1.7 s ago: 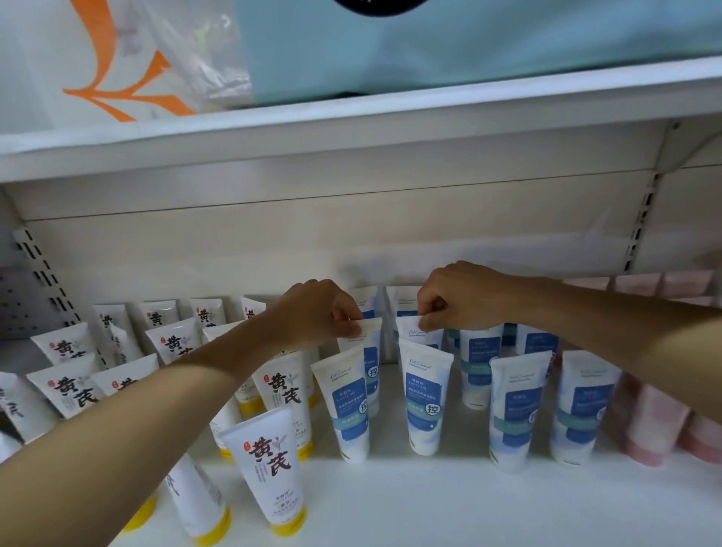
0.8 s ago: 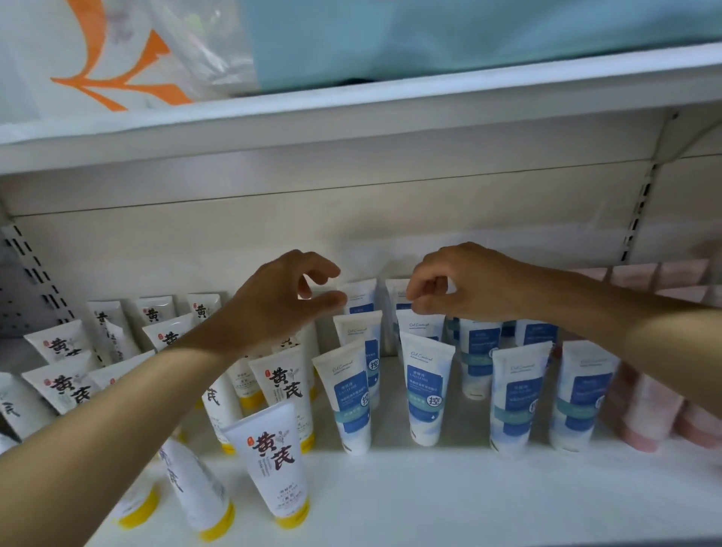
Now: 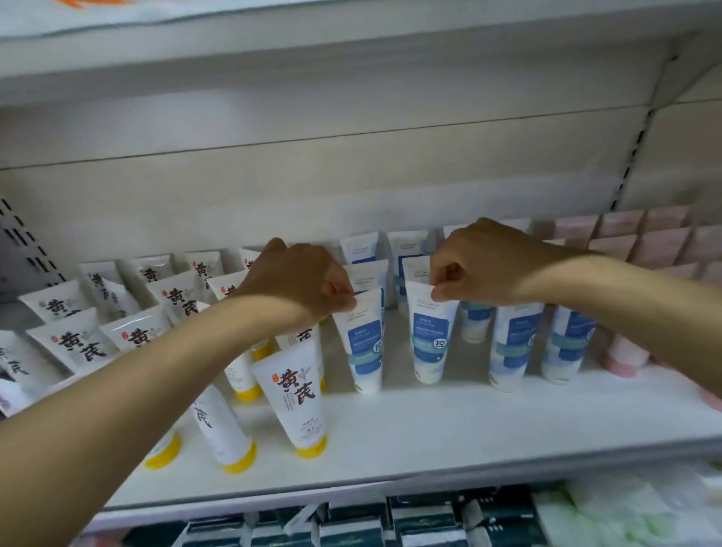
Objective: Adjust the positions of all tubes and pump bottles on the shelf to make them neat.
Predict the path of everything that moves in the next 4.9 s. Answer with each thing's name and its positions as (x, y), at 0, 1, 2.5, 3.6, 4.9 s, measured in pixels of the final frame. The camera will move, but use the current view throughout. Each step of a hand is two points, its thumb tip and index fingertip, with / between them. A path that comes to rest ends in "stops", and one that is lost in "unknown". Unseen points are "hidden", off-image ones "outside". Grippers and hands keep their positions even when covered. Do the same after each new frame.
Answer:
white tube with blue label: (362, 342) (378, 351) stops
white tube with blue label: (430, 333) (445, 345) stops
white tube with yellow cap: hidden hidden hidden (317, 260) (290, 260)
left hand: (361, 288)/(353, 290) (375, 287)/(373, 293) (380, 301)/(375, 295) (298, 252)/(305, 246) (256, 246)/(259, 246)
right hand: (424, 288)/(438, 289) (443, 292)/(453, 300) (434, 316)/(441, 307) (418, 251)/(417, 259) (301, 248)/(308, 248)

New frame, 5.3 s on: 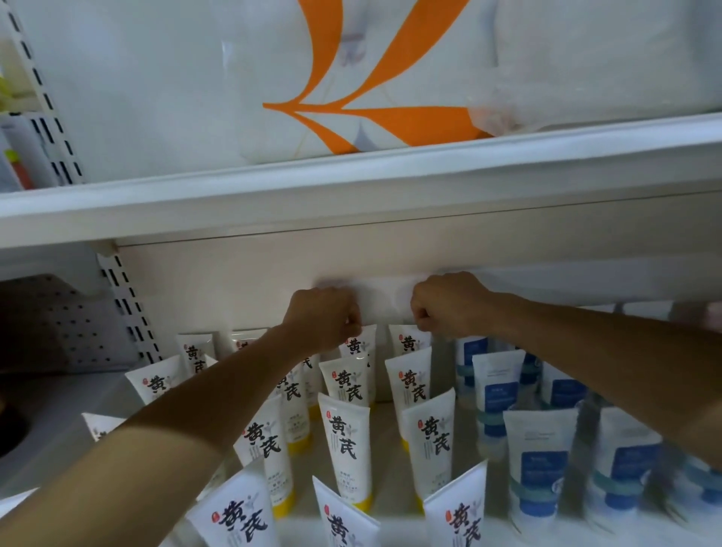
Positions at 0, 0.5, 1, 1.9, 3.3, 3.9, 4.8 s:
white tube with yellow cap: (346, 381) (346, 381) (346, 381) (350, 381) (363, 388) stops
left hand: (360, 320)/(357, 322) (361, 319)/(360, 321) (361, 317)/(359, 318) (350, 356)/(353, 356) (363, 370)/(364, 369) (365, 365)/(369, 355) (358, 410)/(366, 419)
right hand: (419, 320)/(426, 325) (420, 318)/(426, 324) (416, 314)/(417, 316) (420, 354)/(428, 361) (424, 370)/(434, 374) (424, 367)/(418, 356) (436, 404)/(442, 420)

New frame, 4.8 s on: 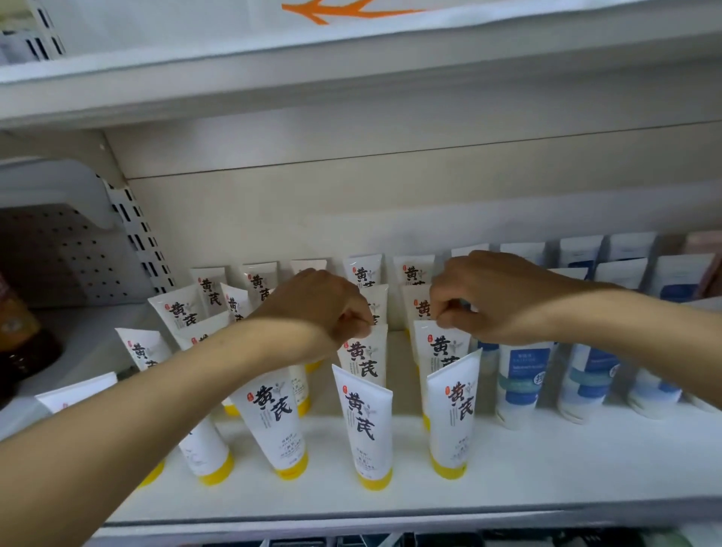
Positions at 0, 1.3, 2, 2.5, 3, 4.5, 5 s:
white tube with yellow cap: (451, 414) (451, 414) (451, 414) (451, 414) (450, 407) (456, 424) (461, 438)
white tube with yellow cap: (365, 427) (365, 427) (365, 427) (365, 427) (364, 418) (373, 431) (377, 444)
left hand: (368, 319)/(375, 327) (375, 338)/(375, 336) (363, 320)/(369, 288) (392, 494)/(318, 420) (394, 470)/(339, 412) (420, 486)/(368, 452) (337, 425)/(344, 417)
right hand: (438, 311)/(443, 324) (436, 333)/(449, 338) (436, 314)/(420, 307) (466, 483)/(494, 414) (429, 463)/(464, 413) (431, 490)/(458, 433) (542, 395)/(537, 392)

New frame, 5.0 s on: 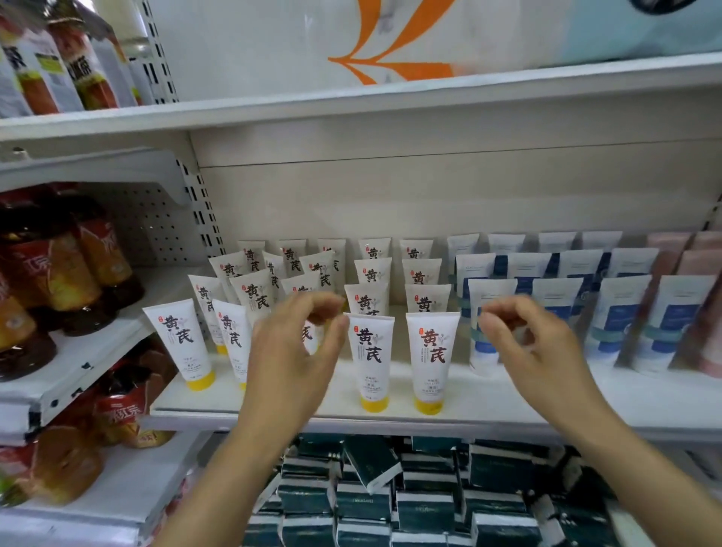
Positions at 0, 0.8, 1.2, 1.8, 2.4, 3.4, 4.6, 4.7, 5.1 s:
white tube with yellow cap: (426, 301) (426, 301) (423, 305) (426, 308) (379, 334) stops
left hand: (343, 320)/(347, 309) (359, 277)/(360, 281) (363, 278)/(365, 283) (367, 274)/(368, 280) (362, 264)/(364, 269) (283, 235)/(290, 235) (290, 234)/(294, 239) (291, 234)/(295, 239) (283, 229)/(290, 232)
right hand: (482, 319)/(479, 318) (394, 272)/(396, 275) (399, 284)/(406, 285) (423, 292)/(421, 288) (413, 273)/(415, 275) (331, 232)/(333, 234) (342, 234)/(344, 240) (342, 233)/(346, 239) (326, 226)/(325, 231)

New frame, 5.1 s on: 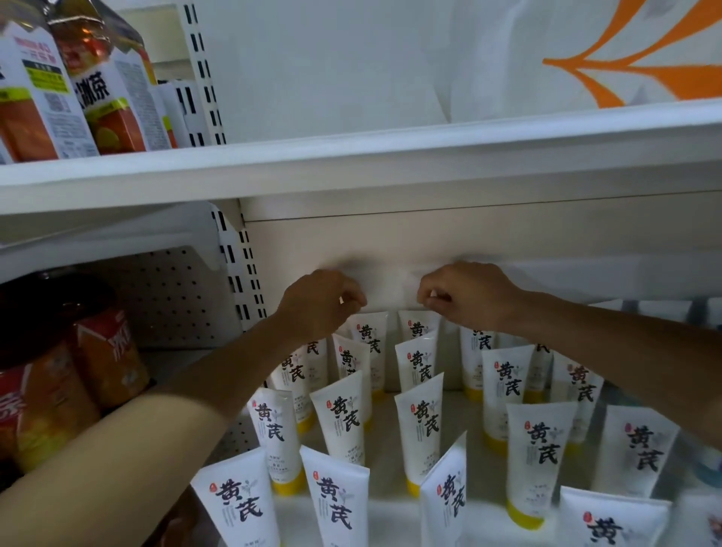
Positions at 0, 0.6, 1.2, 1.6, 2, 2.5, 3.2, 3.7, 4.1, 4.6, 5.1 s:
white tube with yellow cap: (444, 494) (444, 494) (444, 494) (444, 494) (444, 494) (442, 515) (461, 529) outside outside stops
white tube with yellow cap: (338, 500) (338, 500) (338, 500) (338, 500) (338, 500) (331, 491) (352, 504) (369, 527) outside outside outside
white tube with yellow cap: (421, 426) (421, 426) (421, 426) (421, 426) (421, 426) (421, 426) (421, 426) (421, 426) (421, 426) (424, 438) (446, 448)
white tube with yellow cap: (342, 416) (342, 416) (342, 416) (342, 416) (342, 416) (342, 416) (342, 416) (342, 418) (343, 420) (343, 423) (366, 440)
white tube with yellow cap: (416, 361) (427, 367) (441, 385) (441, 390) (451, 431) stops
white tube with yellow cap: (352, 361) (361, 368) (376, 391) stops
left hand: (359, 301)/(365, 303) (357, 344)/(357, 350) (367, 353)/(369, 354) (369, 358)/(372, 354) (355, 333)/(364, 321) (383, 470)/(381, 444) (362, 474)/(363, 472) (377, 490)/(377, 491) (385, 492)/(382, 485) (342, 384)/(333, 387) (359, 390)/(360, 386)
right hand: (423, 297)/(418, 302) (430, 341)/(436, 350) (440, 350)/(445, 362) (436, 357)/(435, 362) (436, 348)/(428, 340) (439, 469)/(434, 465) (473, 460)/(474, 477) (468, 480)/(474, 503) (438, 522)/(458, 498) (427, 377)/(429, 382) (454, 383)/(458, 407)

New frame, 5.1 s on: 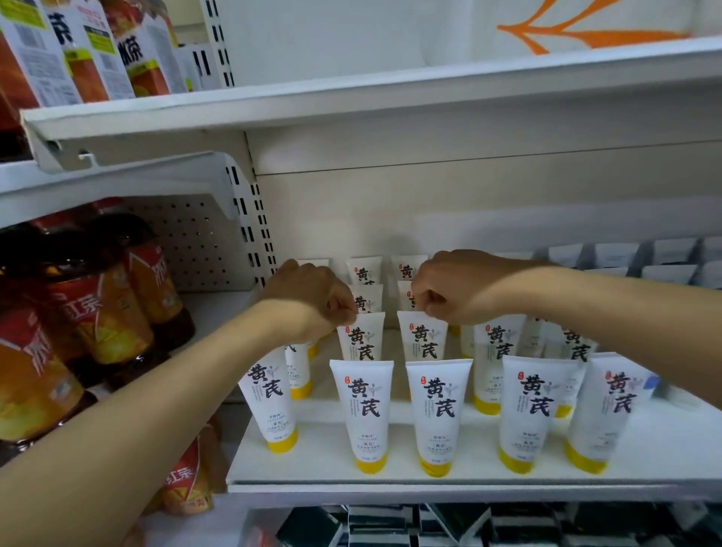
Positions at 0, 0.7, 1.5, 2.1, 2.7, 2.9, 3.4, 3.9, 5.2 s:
left hand: (357, 306)/(358, 305) (361, 330)/(366, 325) (363, 278)/(366, 278) (366, 281)/(370, 285) (370, 285)/(376, 283) (366, 279)/(373, 272) (335, 256)/(349, 230) (374, 446)/(315, 386) (397, 457)/(350, 410)
right hand: (432, 297)/(434, 315) (426, 325)/(441, 323) (425, 267)/(430, 277) (421, 278)/(416, 282) (419, 281)/(417, 284) (418, 268)/(412, 270) (451, 253)/(436, 250) (468, 462)/(476, 448) (420, 457)/(449, 430)

